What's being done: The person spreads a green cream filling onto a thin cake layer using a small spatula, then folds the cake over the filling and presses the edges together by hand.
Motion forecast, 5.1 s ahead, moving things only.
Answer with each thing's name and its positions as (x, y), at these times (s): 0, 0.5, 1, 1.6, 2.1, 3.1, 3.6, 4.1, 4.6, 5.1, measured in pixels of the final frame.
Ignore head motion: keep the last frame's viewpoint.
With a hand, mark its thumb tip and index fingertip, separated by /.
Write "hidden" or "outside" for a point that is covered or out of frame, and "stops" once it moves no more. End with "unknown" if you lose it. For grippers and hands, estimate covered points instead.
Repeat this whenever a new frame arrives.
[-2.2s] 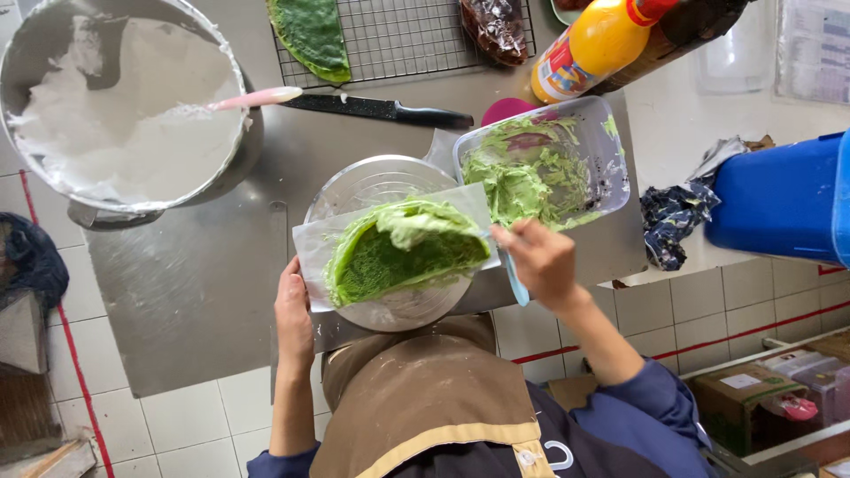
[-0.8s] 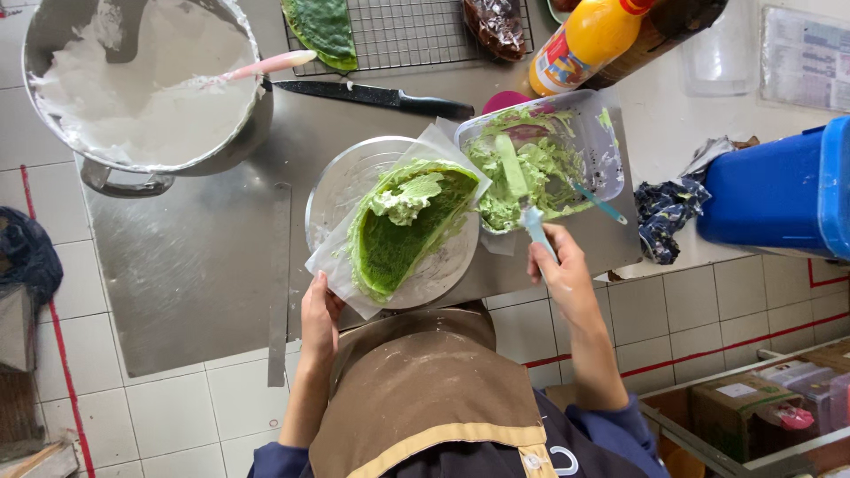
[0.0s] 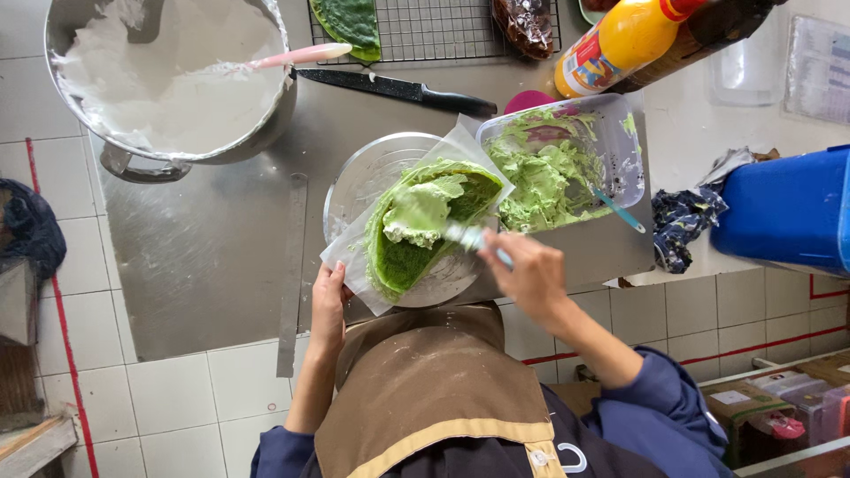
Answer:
offset spatula with light blue handle: (462, 235) (469, 228) (459, 256) (455, 270) (459, 243) (448, 262) (454, 259) (450, 268) (453, 250) (462, 224)
left hand: (339, 262)/(351, 249) (340, 263)/(352, 250) (340, 263)/(352, 249) (340, 264)/(352, 250) (338, 260)/(351, 247) (332, 245)/(351, 243) (333, 247)/(352, 241) (333, 245)/(352, 237) (340, 260)/(357, 254) (348, 276)/(377, 278)
right hand: (483, 251)/(486, 240) (489, 253)/(488, 239) (483, 269)/(491, 264) (480, 280)/(484, 272) (480, 261)/(482, 250) (469, 277)/(471, 267) (474, 278)/(476, 270) (470, 281)/(471, 270) (465, 268)/(469, 259) (471, 252)/(476, 243)

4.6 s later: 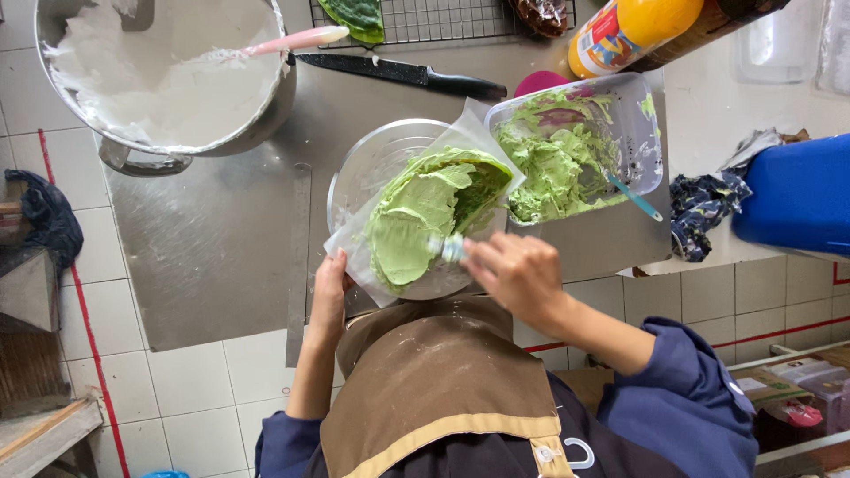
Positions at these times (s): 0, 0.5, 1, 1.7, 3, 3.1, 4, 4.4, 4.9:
offset spatula with light blue handle: (446, 247) (455, 221) (450, 227) (466, 190) (510, 154) (482, 194) (513, 172) (503, 187) (473, 247)
left hand: (339, 252)/(357, 245) (347, 269)/(378, 270) (334, 262)/(352, 275) (352, 271)/(378, 275) (349, 269)/(373, 263) (347, 267)/(370, 260) (341, 256)/(359, 268) (340, 252)/(357, 259) (329, 251)/(351, 243)
right hand: (465, 261)/(470, 251) (472, 244)/(477, 234) (470, 240)/(478, 235) (480, 215)/(489, 206) (521, 178)/(530, 176) (509, 201)/(514, 201) (524, 192)/(536, 189) (525, 202)/(534, 201) (503, 251)/(510, 245)

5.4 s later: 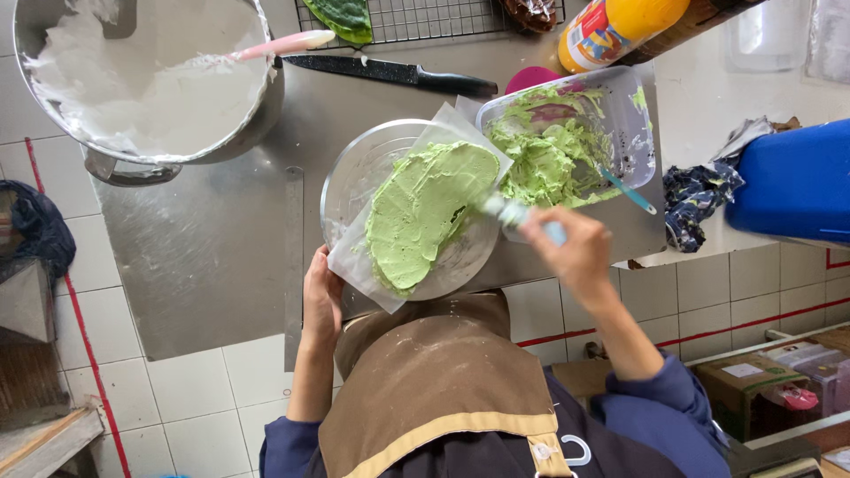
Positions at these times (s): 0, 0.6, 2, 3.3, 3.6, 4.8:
offset spatula with light blue handle: (503, 210) (473, 247) (486, 241) (477, 223) (449, 258) (510, 221)
right hand: (519, 235)/(527, 232) (497, 260)/(507, 255) (509, 254)/(518, 250) (495, 246)/(503, 243) (474, 266)/(481, 260) (519, 245)/(532, 247)

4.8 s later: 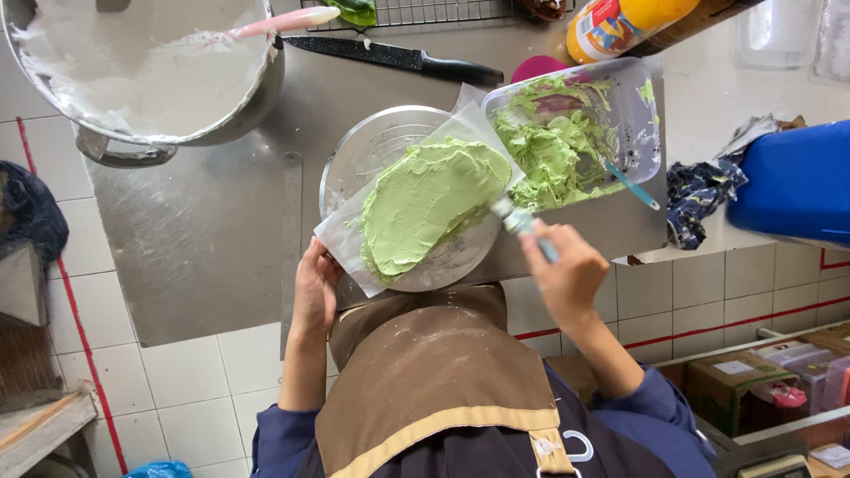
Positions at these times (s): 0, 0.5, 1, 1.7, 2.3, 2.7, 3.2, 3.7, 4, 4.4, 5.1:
half-round green layer cake on parchment paper: (429, 203) (428, 202) (425, 200) (425, 197) (428, 203) (426, 199) (424, 200) (424, 193) (425, 189) (428, 189) (413, 212)
offset spatula with light blue handle: (510, 215) (479, 243) (478, 198) (517, 180) (451, 273) (466, 230) (425, 248) hidden hidden hidden hidden
left hand: (315, 240)/(339, 225) (317, 241)/(342, 228) (313, 246)/(348, 239) (313, 253)/(357, 251) (315, 250)/(350, 241) (321, 252)/(354, 243) (313, 252)/(350, 230) (321, 259)/(337, 230) (343, 256)/(344, 231) (326, 262)/(348, 237) (329, 263)/(356, 242)
right hand: (518, 240)/(531, 243) (505, 254)/(515, 250) (494, 215)/(503, 217) (526, 205)/(538, 208) (476, 278)/(485, 269) (490, 242)/(500, 234) (470, 238)/(439, 224) (401, 288)/(416, 285) (384, 296)/(398, 287) (384, 255)/(396, 254) (408, 169)/(406, 165)

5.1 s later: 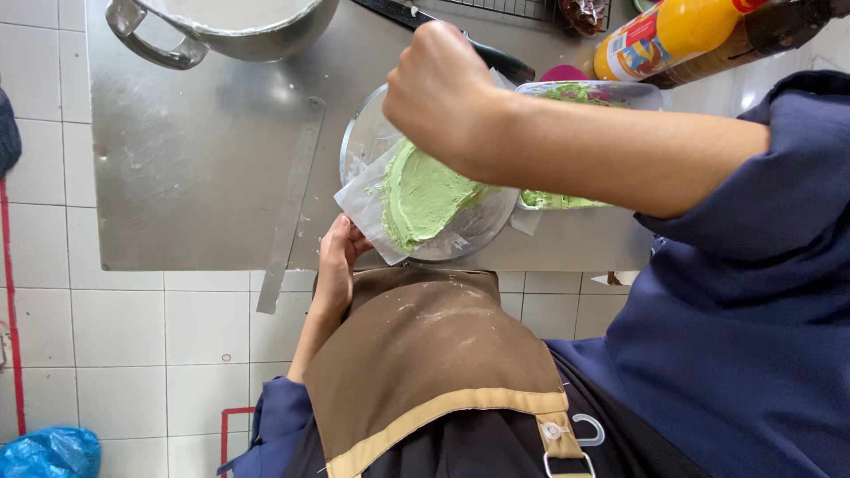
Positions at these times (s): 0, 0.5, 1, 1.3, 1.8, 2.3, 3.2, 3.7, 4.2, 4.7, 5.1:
half-round green layer cake on parchment paper: (436, 183) (444, 173) (447, 170) (446, 169) (447, 172) (443, 173) (448, 175) (456, 148) (458, 151) (449, 155) (432, 158)
round metal cake turntable: (428, 173) (430, 166) (432, 166) (430, 162) (432, 164) (429, 165) (432, 164) (439, 151) (442, 153) (442, 156) (439, 160)
offset spatula with light blue handle: hidden hidden (534, 126) (628, 106) (559, 233) (584, 243) (509, 244) hidden hidden hidden hidden
left hand: (345, 218)/(371, 205) (344, 216)/(371, 204) (344, 216)/(368, 201) (346, 214)/(370, 204) (350, 206)/(371, 198) (336, 201)/(365, 197) (360, 217)/(360, 198) (369, 193)/(352, 167) (370, 177)/(356, 152) (365, 168)/(353, 143) (362, 164)/(351, 140)
right hand: (460, 124)/(458, 119) (496, 85)/(495, 82) (551, 95)/(551, 87) (653, 116)/(666, 96) (573, 247)/(566, 249) (587, 266)/(582, 258) (565, 252)/(547, 231) (433, 218)/(448, 201) (421, 212)/(440, 189) (436, 215)/(446, 192) (456, 227)/(472, 209)

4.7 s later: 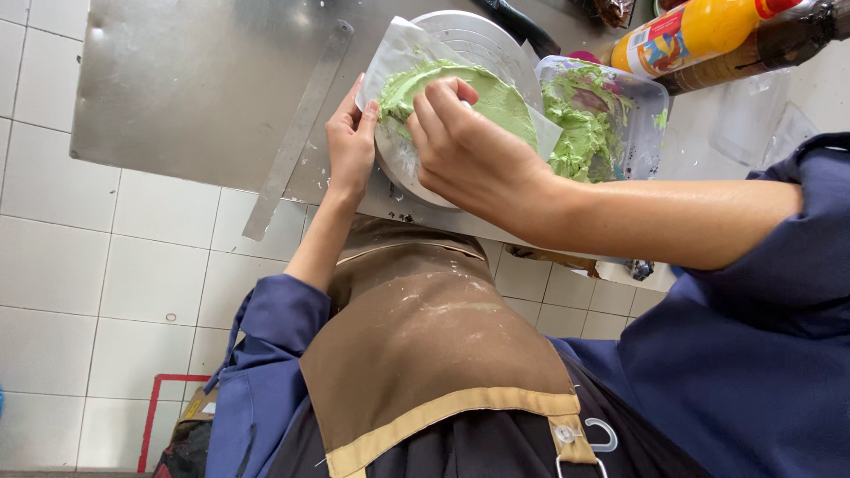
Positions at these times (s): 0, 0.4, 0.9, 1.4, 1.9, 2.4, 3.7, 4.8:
half-round green layer cake on parchment paper: (465, 109) (446, 108) (448, 119) (451, 137) (457, 150) (442, 146) (457, 144) (454, 133)
round metal cake turntable: (457, 109) (453, 112) (452, 116) (453, 122) (457, 140) (450, 134) (450, 134) (447, 121)
offset spatula with light blue handle: hidden hidden hidden (531, 228) (622, 207) (575, 271) (544, 165) (540, 162)
left hand: (373, 102)/(365, 73) (371, 96)/(364, 69) (371, 92)/(365, 66) (370, 86)/(366, 60) (358, 146)/(387, 141) (339, 137)/(374, 150) (321, 123)/(354, 127) (311, 94)/(334, 97)
right hand: (457, 139)/(475, 113) (476, 157)/(498, 139) (508, 183)/(529, 169) (580, 227)/(587, 223) (621, 230)/(632, 212) (578, 292)/(583, 290) (531, 196)/(545, 188) outside

